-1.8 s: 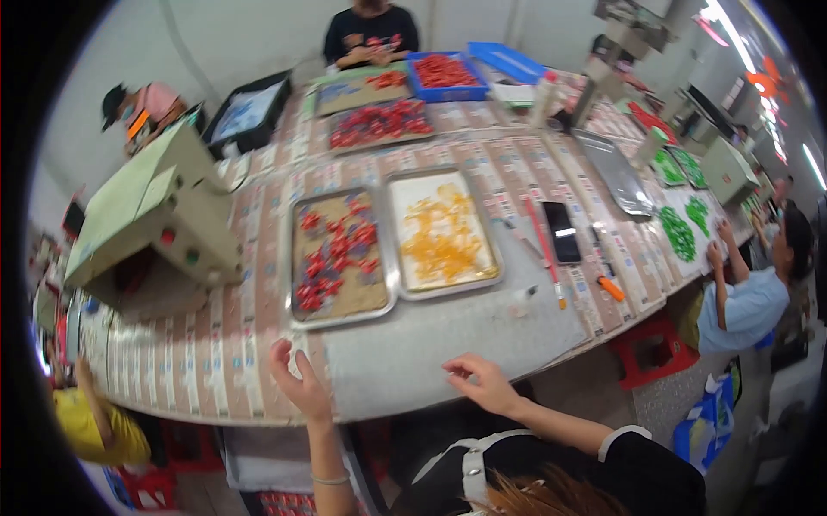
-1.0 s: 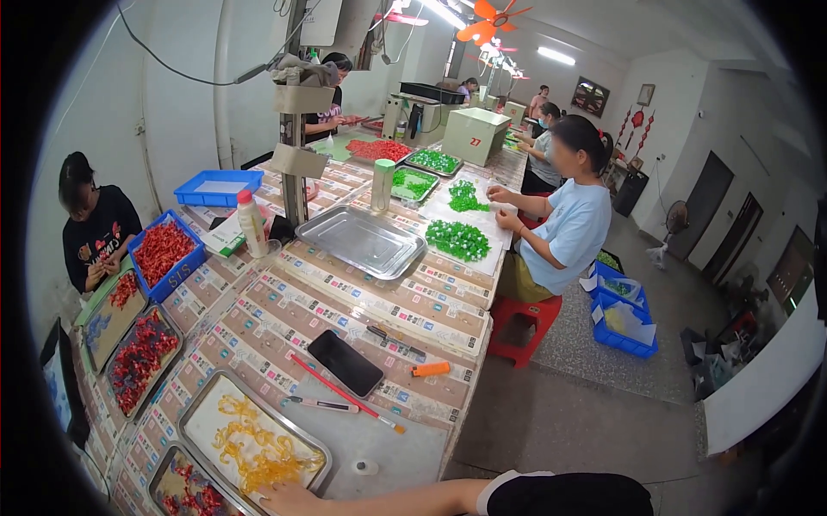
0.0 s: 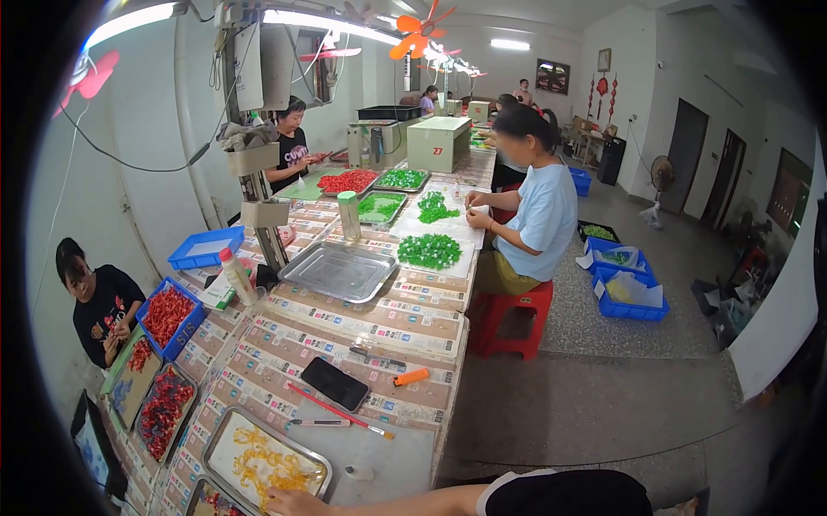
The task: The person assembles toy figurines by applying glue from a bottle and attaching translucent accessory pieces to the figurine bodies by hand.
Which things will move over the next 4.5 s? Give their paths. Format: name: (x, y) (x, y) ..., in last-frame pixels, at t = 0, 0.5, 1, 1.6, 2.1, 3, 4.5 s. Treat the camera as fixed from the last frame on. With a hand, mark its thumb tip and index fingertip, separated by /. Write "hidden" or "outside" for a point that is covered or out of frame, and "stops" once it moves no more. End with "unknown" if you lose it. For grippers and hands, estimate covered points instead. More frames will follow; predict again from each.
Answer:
translucent yellow accessory piece: hidden hidden (269, 505) outside outside outside outside
right hand: (279, 512)/(269, 506) (278, 502)/(271, 496) (276, 508)/(273, 503) outside outside outside outside

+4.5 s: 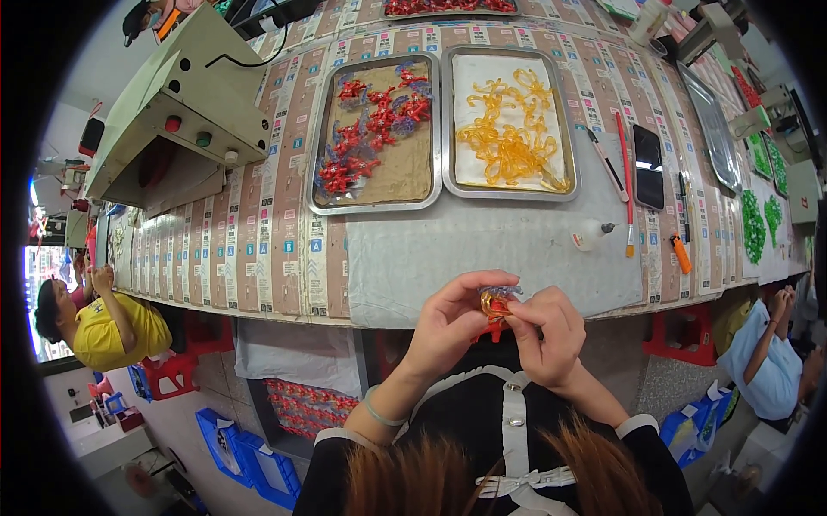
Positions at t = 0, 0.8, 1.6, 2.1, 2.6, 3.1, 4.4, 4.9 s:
red figurine with translucent purple top: (496, 311) (499, 296) (497, 288) (496, 282) (487, 275) (484, 277) (477, 255) (488, 264)
translucent yellow accessory piece: (495, 306) (499, 295) (502, 286) (495, 273) (499, 271) hidden hidden hidden
left hand: (490, 311)/(504, 279) (495, 306)/(504, 271) (479, 285)/(492, 256) (473, 268)/(494, 246) (472, 259)/(491, 243) (469, 260)/(486, 247) (461, 256)/(473, 245) (491, 287)/(491, 242)
right hand: (512, 313)/(515, 308) (510, 302)/(519, 293) (510, 294)/(521, 281) (524, 286)/(521, 277) (514, 288)/(512, 277) (492, 289)/(499, 268) (480, 287)/(489, 278) (492, 280)/(502, 264)

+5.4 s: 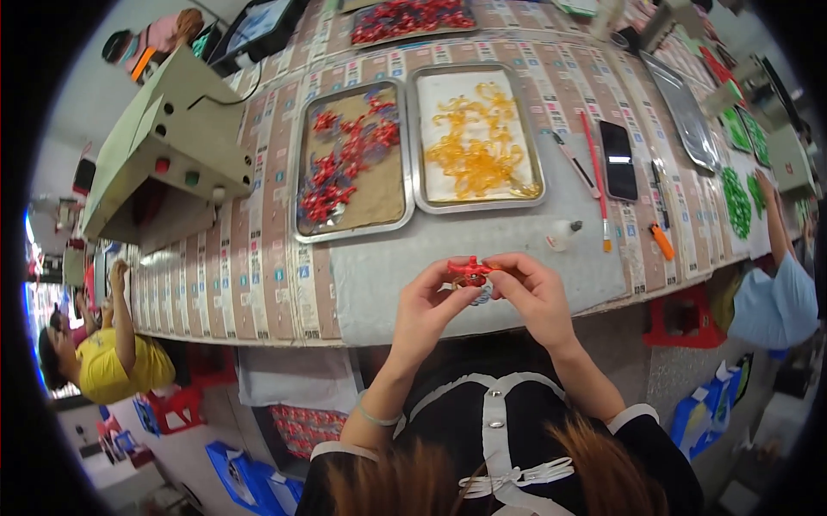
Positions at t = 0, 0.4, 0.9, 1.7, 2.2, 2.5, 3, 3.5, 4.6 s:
red figurine with translucent purple top: (474, 276) (468, 286) (471, 283) (485, 301) (484, 313) (488, 319) (492, 298) (488, 294) (492, 307)
translucent yellow accessory piece: hidden (485, 281) (493, 280) (480, 293) (471, 301) (475, 308) (496, 300) hidden (482, 309)
left hand: (473, 287)/(473, 264) (470, 290)/(471, 278) (473, 287)/(474, 279) (476, 315)/(484, 282) (468, 306)/(480, 273) (476, 319)/(486, 285) (478, 309)/(481, 273) (486, 311)/(491, 293) (476, 319)/(485, 292)
right hand: (494, 280)/(485, 265) (498, 285)/(496, 278) (499, 288)/(503, 278) (502, 300)/(498, 286) (506, 312)/(512, 301) unknown

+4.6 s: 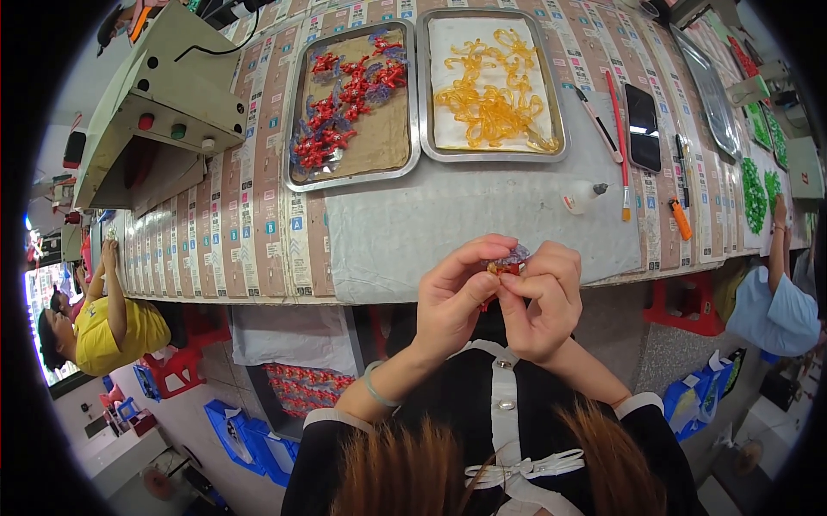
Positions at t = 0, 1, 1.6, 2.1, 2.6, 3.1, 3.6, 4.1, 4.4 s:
red figurine with translucent purple top: (508, 267) (490, 273) (487, 254) (488, 256) (487, 257) (480, 257) (472, 261) stops
translucent yellow accessory piece: (496, 268) (506, 270) (497, 247) (497, 249) (497, 250) (495, 249) (491, 258) stops
white glue bottle with dark nozzle: (581, 197) (589, 198) (579, 291) (572, 293) (568, 300) (585, 296) stops
left hand: (490, 280)/(501, 250) (466, 269)/(485, 235) (482, 272)/(478, 224) (480, 272)/(478, 224) (478, 270)/(480, 224) (468, 257)/(475, 220) (437, 238)/(465, 225) (438, 239)/(466, 226) unknown
right hand: (500, 283)/(511, 281) (583, 209)/(606, 188) (565, 318)/(598, 271) (557, 323)/(594, 275) (544, 327)/(591, 281) (564, 330)/(603, 278) (580, 322)/(610, 271) (563, 325)/(600, 275) (564, 327)/(600, 278)

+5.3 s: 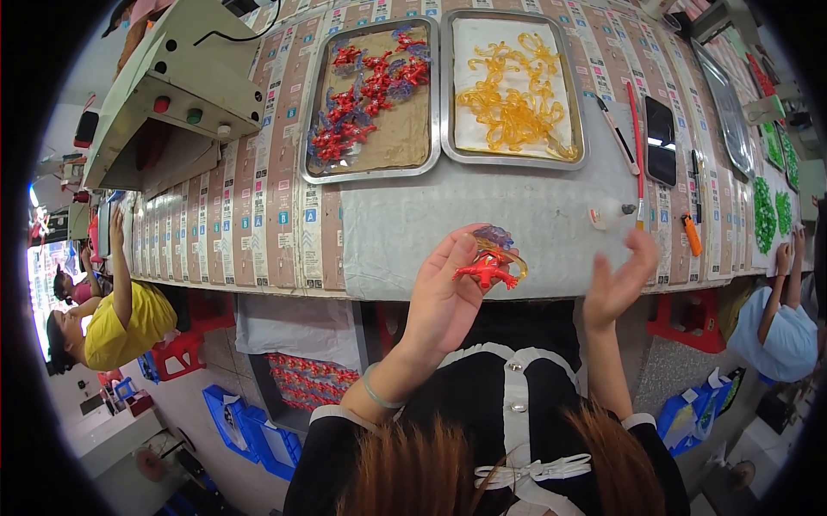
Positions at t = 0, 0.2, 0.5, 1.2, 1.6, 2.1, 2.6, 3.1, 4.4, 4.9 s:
red figurine with translucent purple top: (488, 259) (503, 265) (511, 271) (513, 300) (514, 285) (512, 281) (524, 276) (523, 286) (516, 273) (509, 265)
translucent yellow accessory piece: (514, 262) (525, 267) (532, 274) (530, 301) (534, 293) (533, 288) (544, 280) (547, 292) (543, 277) (530, 255)
left hand: (463, 238)/(486, 228) (477, 246)/(496, 233) (481, 248)/(501, 237) (488, 280)/(509, 257) (478, 262)/(505, 250) (480, 259)/(504, 244) (484, 275)/(498, 215) (520, 316)/(525, 267) (513, 291)/(519, 256) (499, 264)/(508, 254)
right hand: (591, 253)/(635, 235) (509, 285)/(536, 247) (515, 287)/(529, 260) (515, 310)/(533, 289) (514, 301)/(533, 274) (514, 295)/(532, 271) (524, 291)/(543, 264) (522, 298)/(542, 273) (541, 290)/(551, 273) (596, 254)/(630, 234)

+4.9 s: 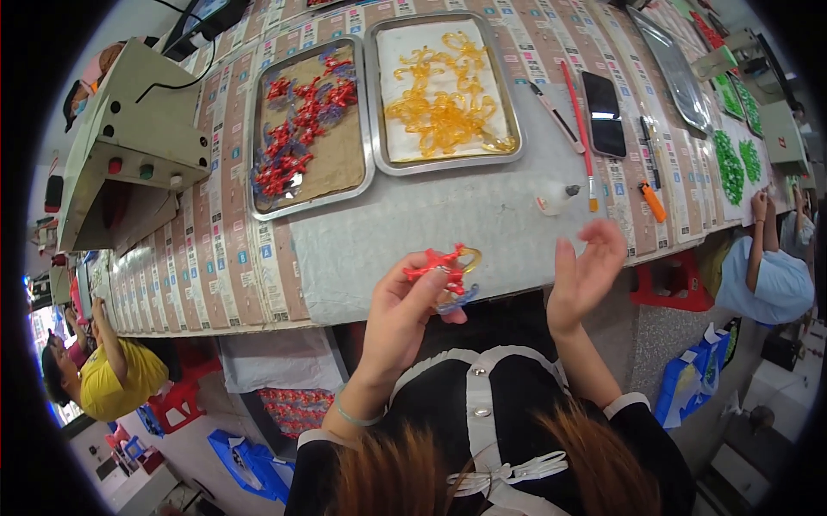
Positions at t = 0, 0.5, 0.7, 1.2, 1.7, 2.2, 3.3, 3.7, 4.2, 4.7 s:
red figurine with translucent purple top: (443, 275) (439, 270) (434, 271) (431, 274) (429, 276) (430, 276) (292, 272) stops
translucent yellow accessory piece: (469, 259) (467, 250) (463, 248) (464, 253) (462, 254) (461, 253) (307, 269) stops
white glue bottle with dark nozzle: (554, 199) (557, 236) (557, 270) (555, 302) (548, 304) (549, 303) (562, 190) stops
red figurine with translucent purple top: hidden hidden hidden hidden hidden (267, 185) (267, 185) (244, 172) (369, 252) (390, 255)
translucent yellow accessory piece: hidden hidden hidden hidden hidden hidden hidden hidden (451, 113) (470, 147)
left hand: (439, 273)/(449, 261) (437, 265)/(447, 251) (434, 266)/(442, 252) (432, 274)/(443, 256) (431, 275)/(440, 257) (428, 273)/(439, 259) (254, 182)/(251, 185) (229, 172)/(231, 171) (353, 244)/(368, 228) (373, 245)/(390, 229)
right hand: (545, 244)/(579, 217) (563, 258)/(559, 224) (556, 293)/(571, 251) (542, 334)/(579, 279) (529, 328)/(569, 282) (539, 335)/(574, 281) (536, 213)/(561, 188) (435, 146)/(435, 124) (456, 108)/(458, 102) (484, 156)/(474, 151)

